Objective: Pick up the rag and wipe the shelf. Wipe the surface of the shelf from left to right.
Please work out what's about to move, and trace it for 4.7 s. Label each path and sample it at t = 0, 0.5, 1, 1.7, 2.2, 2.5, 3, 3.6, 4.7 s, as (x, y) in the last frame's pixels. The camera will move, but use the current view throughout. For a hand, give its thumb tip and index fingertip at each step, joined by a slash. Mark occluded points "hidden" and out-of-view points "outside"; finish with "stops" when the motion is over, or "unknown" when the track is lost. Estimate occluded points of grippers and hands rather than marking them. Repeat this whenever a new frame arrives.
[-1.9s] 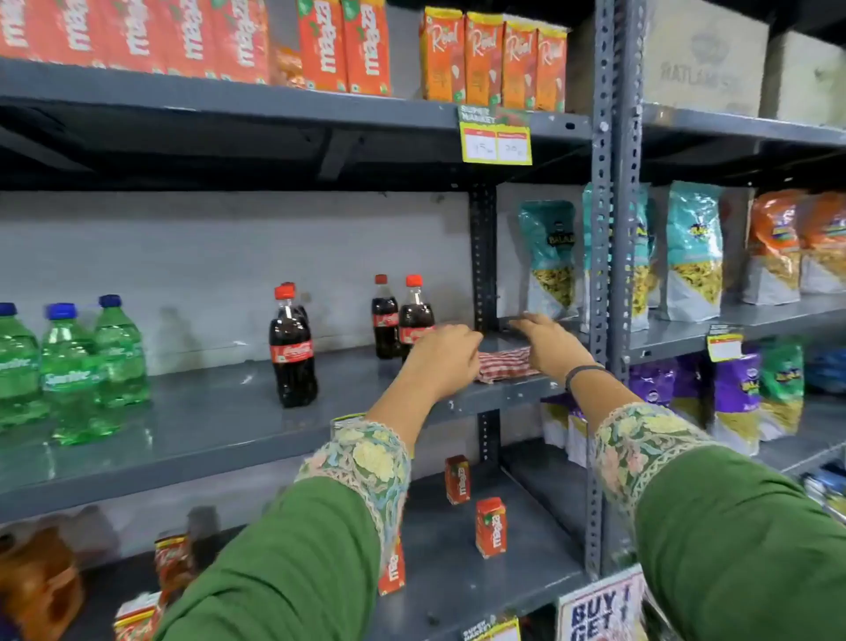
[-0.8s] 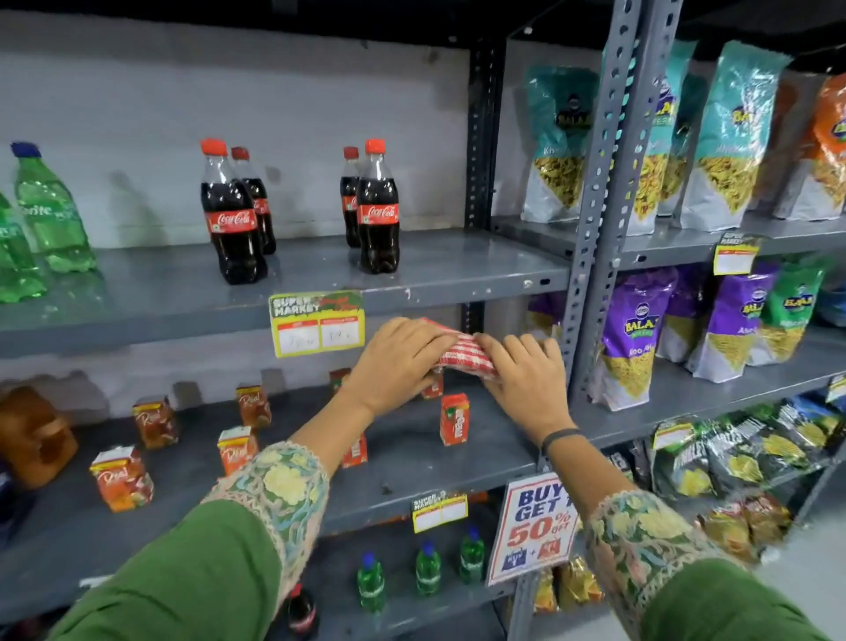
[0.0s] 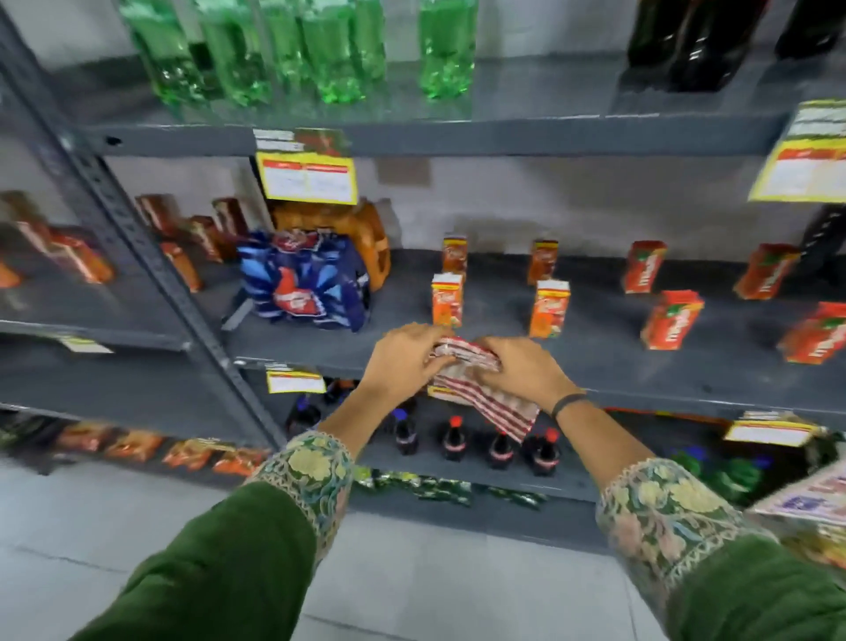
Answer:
red and white checkered rag: (478, 386) (394, 314) (382, 352) (359, 355) (376, 363) (393, 359) (466, 368) (544, 372) (423, 346)
left hand: (454, 356)/(449, 332) (318, 341)/(298, 319) (307, 363)/(304, 333) (293, 389)/(297, 331) (295, 381)/(297, 330) (306, 372)/(296, 331) (377, 364)/(362, 335) (400, 366)/(386, 339) (388, 383)/(380, 339)
right hand: (467, 370)/(468, 346) (400, 326)/(403, 313) (369, 360)/(360, 333) (349, 352)/(349, 339) (374, 361)/(369, 349) (383, 372)/(373, 348) (459, 373)/(448, 350) (536, 377)/(533, 373) (425, 345)/(409, 331)

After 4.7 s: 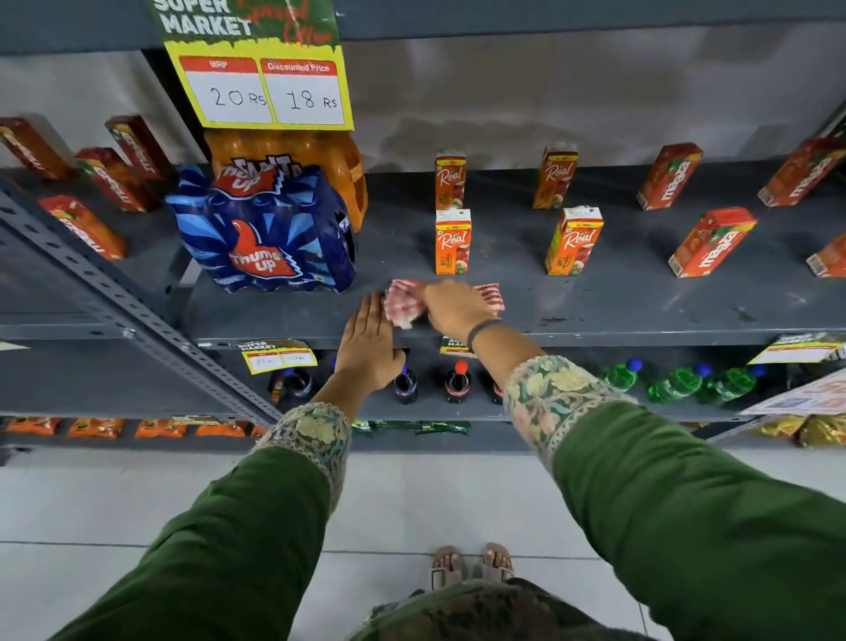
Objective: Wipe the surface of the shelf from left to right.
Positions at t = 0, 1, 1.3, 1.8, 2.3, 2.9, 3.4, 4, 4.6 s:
red and white checkered rag: (436, 301) (513, 325) (760, 284) (699, 316) (659, 303) (630, 319) outside outside (830, 322)
left hand: (397, 347)/(380, 295) (422, 328)/(398, 290) (523, 310)/(492, 279) (544, 313)/(512, 283) (542, 312)/(511, 282) (541, 312)/(512, 283) (699, 313)/(656, 282) (679, 302)/(641, 278) (685, 302)/(643, 278)
right hand: (440, 302)/(415, 284) (528, 333)/(521, 323) (768, 312)/(770, 311) (694, 324)/(678, 322) (656, 313)/(624, 293) (630, 327)/(591, 309) outside outside/(842, 319) (828, 327)/(783, 314)

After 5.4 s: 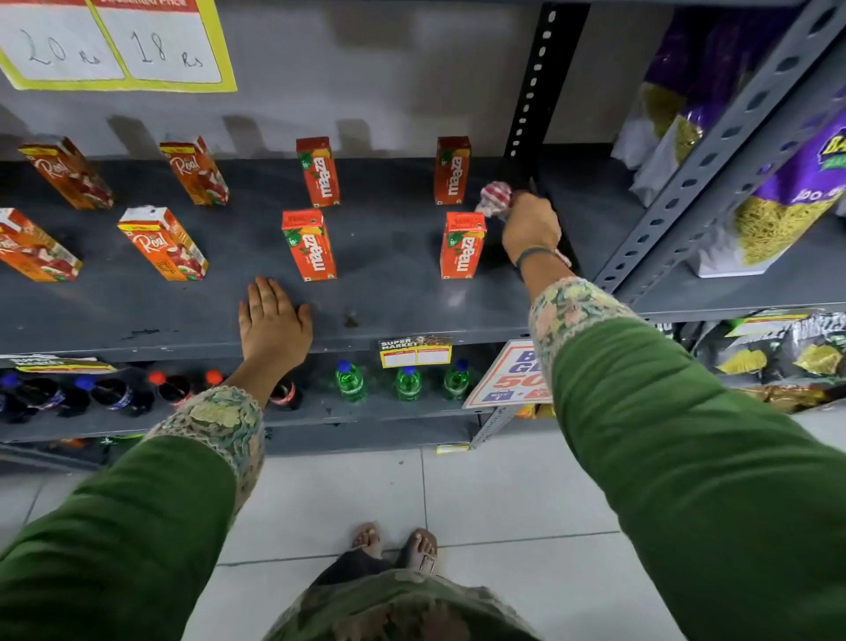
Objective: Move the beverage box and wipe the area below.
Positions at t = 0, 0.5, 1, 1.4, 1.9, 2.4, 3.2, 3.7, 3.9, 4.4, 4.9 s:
red and white checkered rag: (500, 204) (523, 258) (506, 253) (489, 283) (495, 293) (435, 313) (369, 230) (373, 286) (353, 320) (306, 331) (289, 320)
left hand: (300, 307)/(266, 282) (299, 307)/(266, 280) (300, 307)/(267, 280) (300, 307)/(267, 281) (301, 307)/(267, 282) (284, 311)/(254, 279) (285, 312)/(256, 278) (283, 310)/(256, 278) (283, 310)/(256, 278) (256, 313)/(247, 282) (135, 328)/(117, 296)
right hand: (523, 214)/(519, 207) (523, 263)/(505, 246) (519, 268)/(521, 258) (505, 293)/(508, 286) (503, 311)/(506, 306) (439, 331)/(431, 305) (357, 225)/(361, 228) (369, 287)/(360, 278) (364, 319)/(355, 302) (326, 335)/(309, 313) (294, 327)/(295, 316)

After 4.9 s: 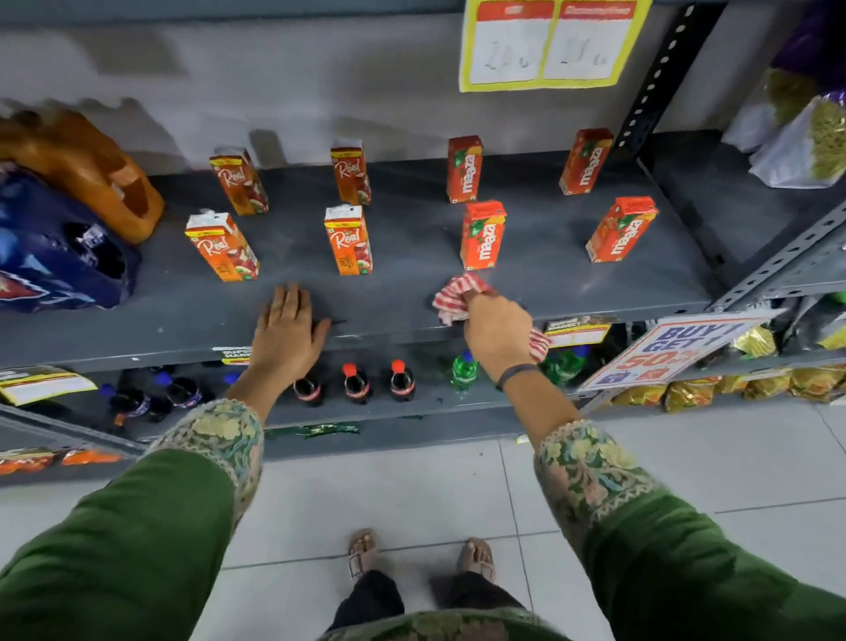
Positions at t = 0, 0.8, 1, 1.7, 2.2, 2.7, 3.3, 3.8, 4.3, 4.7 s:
red and white checkered rag: (473, 305) (384, 213) (391, 235) (404, 269) (439, 289) (383, 283) (280, 254) (276, 231) (281, 302) (284, 241)
left hand: (323, 320)/(298, 291) (322, 319)/(299, 285) (322, 319)/(300, 285) (321, 319)/(298, 287) (319, 318)/(297, 286) (247, 321)/(225, 290) (219, 321)/(197, 289) stops
right hand: (483, 311)/(475, 302) (402, 216)/(404, 211) (403, 242)/(407, 234) (411, 277)/(402, 264) (450, 313)/(448, 292) (389, 306)/(397, 289) (280, 234)/(294, 221) (279, 238)/(287, 237) (289, 315)/(294, 307) (287, 234)/(296, 229)

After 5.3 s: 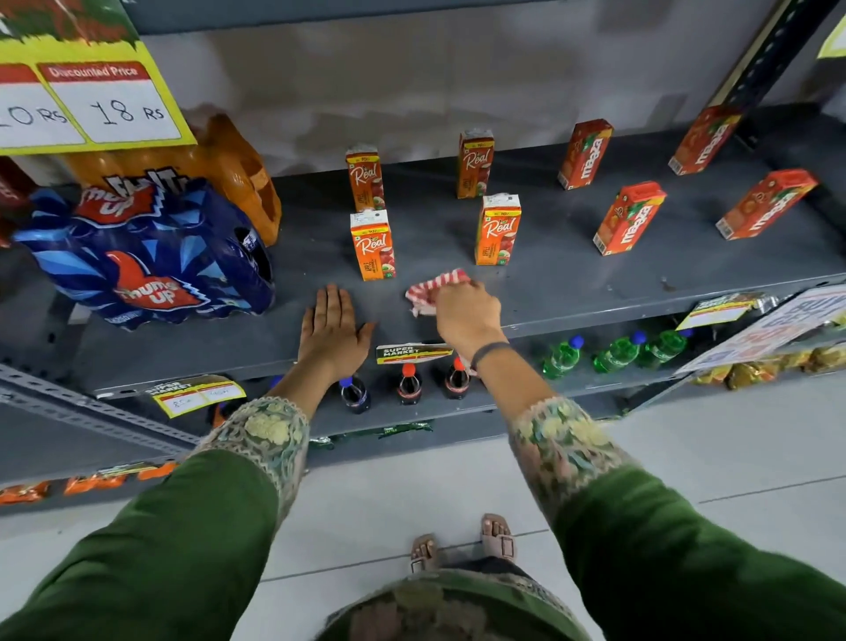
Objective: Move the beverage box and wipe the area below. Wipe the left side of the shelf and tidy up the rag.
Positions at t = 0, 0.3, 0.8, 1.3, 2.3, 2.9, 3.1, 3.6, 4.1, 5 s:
red and white checkered rag: (438, 292) (482, 294) (499, 321) (565, 291) (358, 297) (308, 253) (310, 265) (311, 329) (297, 341) (163, 360)
left hand: (369, 320)/(339, 289) (369, 319)/(339, 289) (432, 284)/(433, 270) (500, 261)/(477, 234) (220, 343)/(197, 342) (215, 346)/(165, 334) (214, 346)/(163, 334) (212, 347)/(163, 335) (146, 340)/(161, 337) (68, 361)/(98, 353)
right hand: (456, 306)/(448, 298) (498, 308)/(493, 297) (507, 325)/(497, 304) (580, 317)/(566, 284) (365, 320)/(378, 288) (285, 228)/(291, 228) (299, 263)/(297, 232) (307, 342)/(290, 306) (288, 354)/(272, 308) (196, 364)/(154, 353)

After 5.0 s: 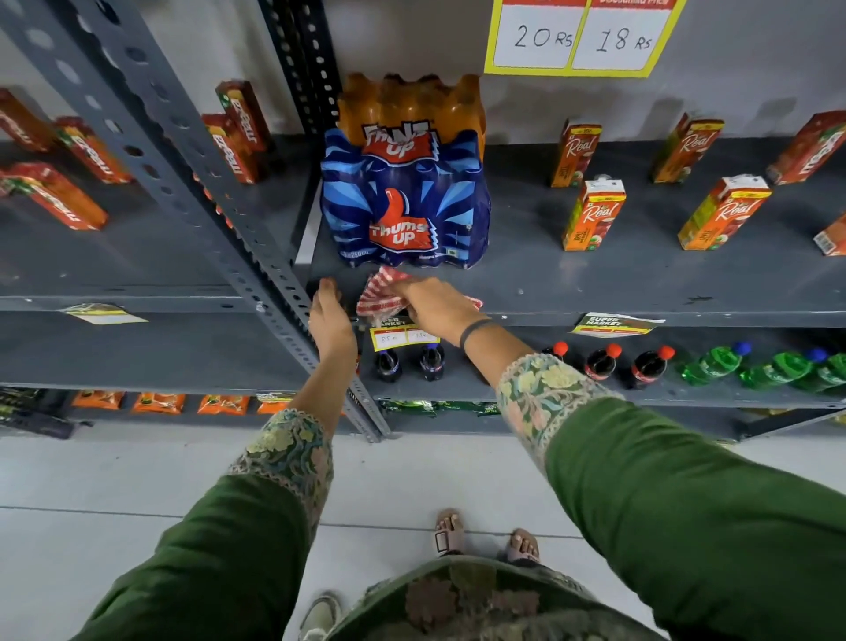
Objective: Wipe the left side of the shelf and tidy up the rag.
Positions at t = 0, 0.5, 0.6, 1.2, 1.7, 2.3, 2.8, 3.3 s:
red and white checkered rag: (394, 295) (502, 296) (465, 316) (578, 309) (691, 329) outside hidden outside
left hand: (326, 283)/(333, 281) (410, 306)/(407, 266) (416, 310)/(416, 266) (539, 339)/(544, 262) (665, 309)/(639, 304) outside unknown
right hand: (422, 302)/(385, 287) (511, 315)/(490, 286) (488, 329)/(460, 306) (596, 324)/(566, 295) (703, 321)/(716, 312) outside unknown

